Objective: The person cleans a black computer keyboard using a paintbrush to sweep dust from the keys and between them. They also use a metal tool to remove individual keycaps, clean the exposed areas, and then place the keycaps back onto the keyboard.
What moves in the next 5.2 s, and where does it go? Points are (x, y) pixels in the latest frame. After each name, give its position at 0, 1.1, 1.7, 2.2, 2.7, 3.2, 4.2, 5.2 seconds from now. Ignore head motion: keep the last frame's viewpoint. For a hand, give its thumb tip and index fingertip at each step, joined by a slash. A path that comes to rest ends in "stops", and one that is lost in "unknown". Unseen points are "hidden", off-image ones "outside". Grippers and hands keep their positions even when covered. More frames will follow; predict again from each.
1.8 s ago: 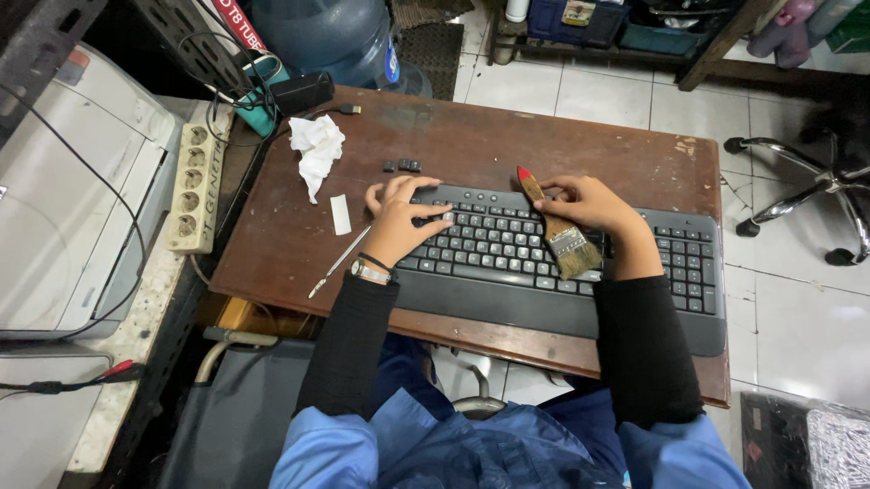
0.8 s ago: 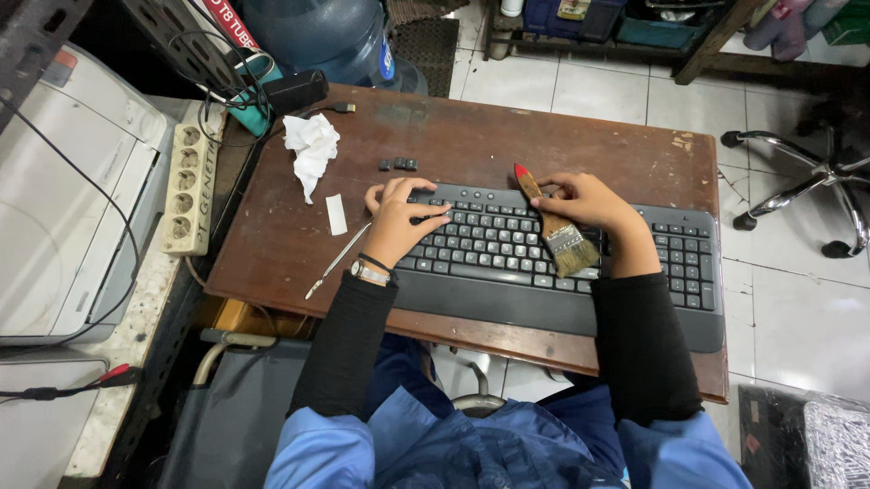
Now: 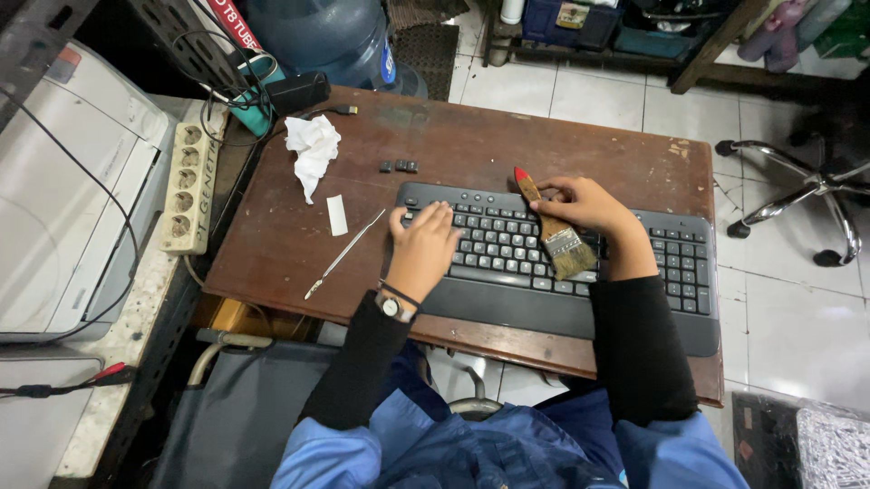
wooden paintbrush with red tip: (552, 225) (552, 224) (552, 223) (550, 224) (588, 152) (560, 174) (529, 197) (533, 199)
small black keycap: (412, 167) (412, 167) (412, 167) (409, 166) (514, 163) hidden hidden (476, 168)
left hand: (459, 230)/(454, 211) (474, 239)/(452, 212) (409, 187)/(409, 160) (412, 177)/(412, 162) (516, 175)/(518, 156) (504, 188)/(503, 167) (481, 176)/(486, 159) (479, 174)/(487, 156)
right hand: (536, 206)/(535, 194) (536, 205)/(534, 192) (537, 207)/(534, 194) (536, 205)/(534, 193) (622, 132)/(616, 123) (529, 176)/(543, 164) (520, 193)/(506, 178) (526, 188)/(510, 175)

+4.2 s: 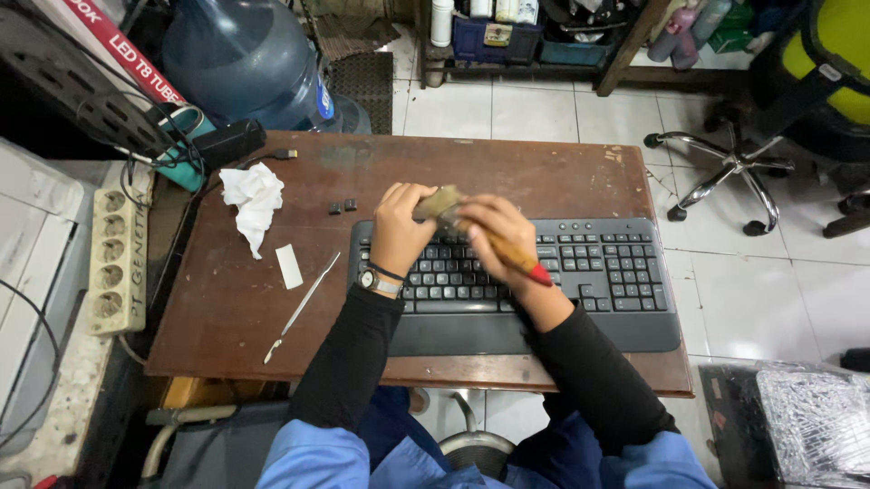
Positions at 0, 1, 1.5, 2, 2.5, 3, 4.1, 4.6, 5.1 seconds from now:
wooden paintbrush with red tip: (481, 231) (486, 233) (490, 230) (490, 229) (493, 234) (502, 233) (507, 227) (496, 225) (493, 227)
small black keycap: hidden (425, 208) (424, 208) (426, 202) (430, 207) (434, 210) (424, 200) (391, 256) (389, 258)
left hand: (432, 213)/(434, 196) (429, 210)/(434, 193) (439, 208)/(438, 179) (439, 205)/(436, 181) (438, 211)/(439, 196) (441, 211)/(446, 194) (419, 199)/(417, 191) (390, 259)/(390, 252) (369, 223)/(374, 218)
right hand: (472, 229)/(456, 215) (478, 223)/(460, 211) (483, 226)/(467, 210) (486, 219)/(469, 204) (486, 225)/(469, 212) (492, 222)/(473, 211) (499, 210)/(481, 205) (484, 211)/(469, 210) (478, 212)/(465, 212)

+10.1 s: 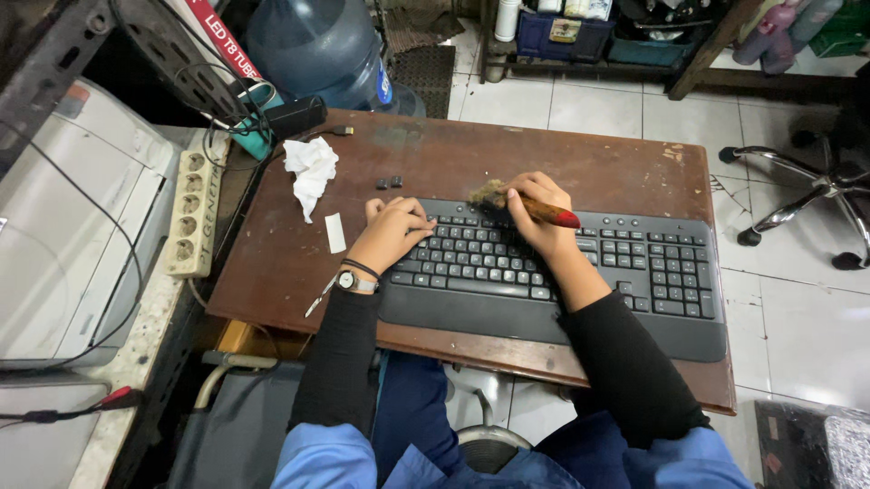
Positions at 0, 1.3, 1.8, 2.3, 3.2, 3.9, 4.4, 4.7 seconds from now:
wooden paintbrush with red tip: (525, 206) (472, 263) (466, 254) (458, 251) (597, 195) (598, 181) (507, 185) (514, 185)
small black keycap: (396, 182) (396, 182) (396, 182) (396, 182) (396, 182) (418, 171) (450, 177) (454, 173)
left hand: (430, 235)/(431, 234) (423, 237)/(424, 236) (423, 236)/(423, 237) (422, 241)/(422, 240) (406, 237)/(426, 230) (428, 177)/(426, 163) (458, 179)/(454, 157) (456, 181)/(442, 146)
right hand: (509, 192)/(505, 194) (458, 262)/(430, 233) (446, 247)/(442, 245) (436, 243)/(438, 244) (608, 169)/(597, 159) (644, 175)/(598, 155) (477, 187)/(493, 164) (480, 187)/(495, 171)

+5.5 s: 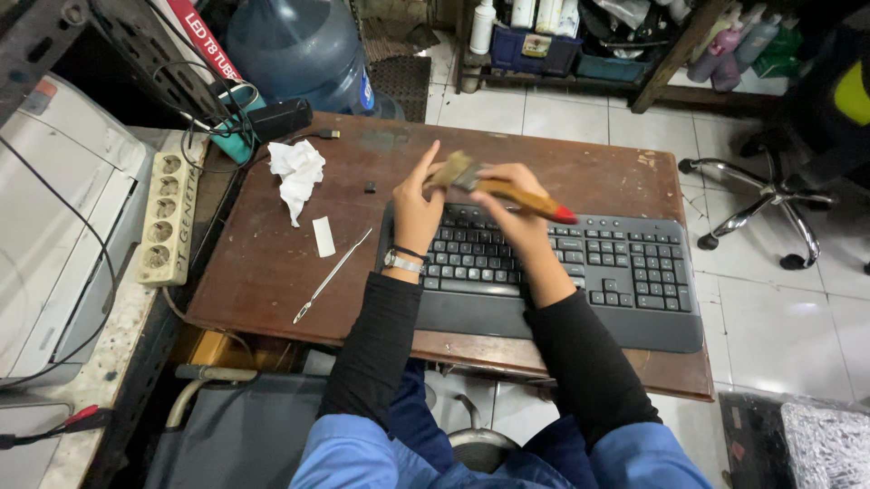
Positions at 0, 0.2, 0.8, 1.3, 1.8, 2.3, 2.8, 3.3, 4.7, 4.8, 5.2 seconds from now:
wooden paintbrush with red tip: (500, 189) (507, 181) (525, 174) (519, 179) (513, 185) (518, 178) (497, 185) (511, 180) (507, 184) (507, 185) (497, 194)
left hand: (440, 180)/(433, 140) (441, 177)/(438, 141) (445, 173)/(447, 148) (438, 174)/(436, 161) (447, 178)/(441, 168) (441, 174)/(438, 158) (446, 182)/(437, 145) (443, 174)/(435, 146) (447, 176)/(452, 159) (452, 177)/(454, 162) (443, 185)/(440, 143)
right hand: (467, 197)/(480, 177) (479, 182)/(491, 168) (495, 170)/(507, 159) (488, 176)/(498, 164) (477, 187)/(491, 171) (487, 175)/(501, 161) (471, 187)/(481, 174) (485, 184)/(500, 169) (481, 185)/(494, 169) (480, 185)/(494, 169) (464, 202)/(472, 184)

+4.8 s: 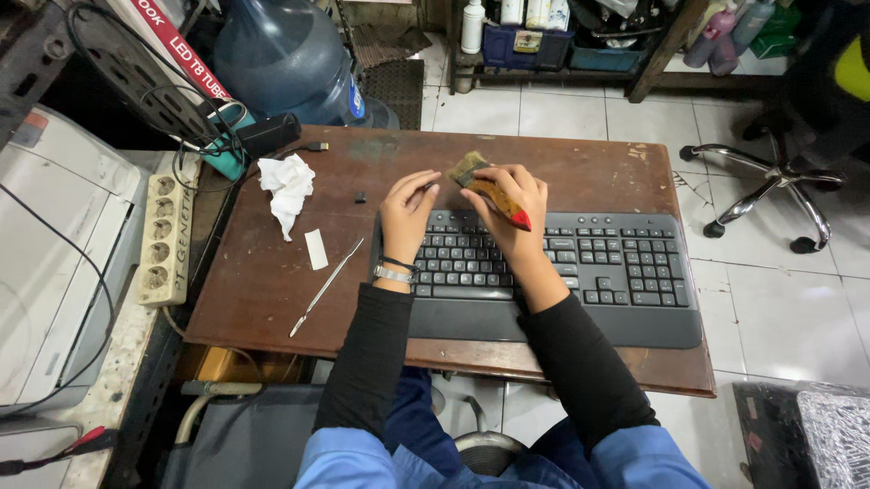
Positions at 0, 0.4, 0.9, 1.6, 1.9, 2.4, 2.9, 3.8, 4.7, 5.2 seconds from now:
wooden paintbrush with red tip: (491, 192) (480, 202) (490, 190) (502, 183) (499, 186) (520, 189) (517, 192) stops
small black keycap: (428, 185) (429, 184) (430, 183) (383, 215) (393, 220) (400, 235) (390, 231) (395, 238) hidden hidden
left hand: (437, 186)/(438, 172) (428, 195)/(422, 154) (436, 191)/(424, 157) (387, 220)/(387, 198) (402, 227)/(394, 210) (410, 238)/(402, 230) (397, 226)/(395, 223) (394, 245)/(396, 233) (423, 256)/(407, 236) (420, 252)/(405, 234)
right hand: (464, 193)/(476, 177) (448, 212)/(455, 193) (461, 193)/(473, 179) (476, 186)/(487, 170) (473, 188)/(485, 172) (505, 169)/(506, 171) (499, 171)/(499, 179) (496, 173)/(497, 180) stops

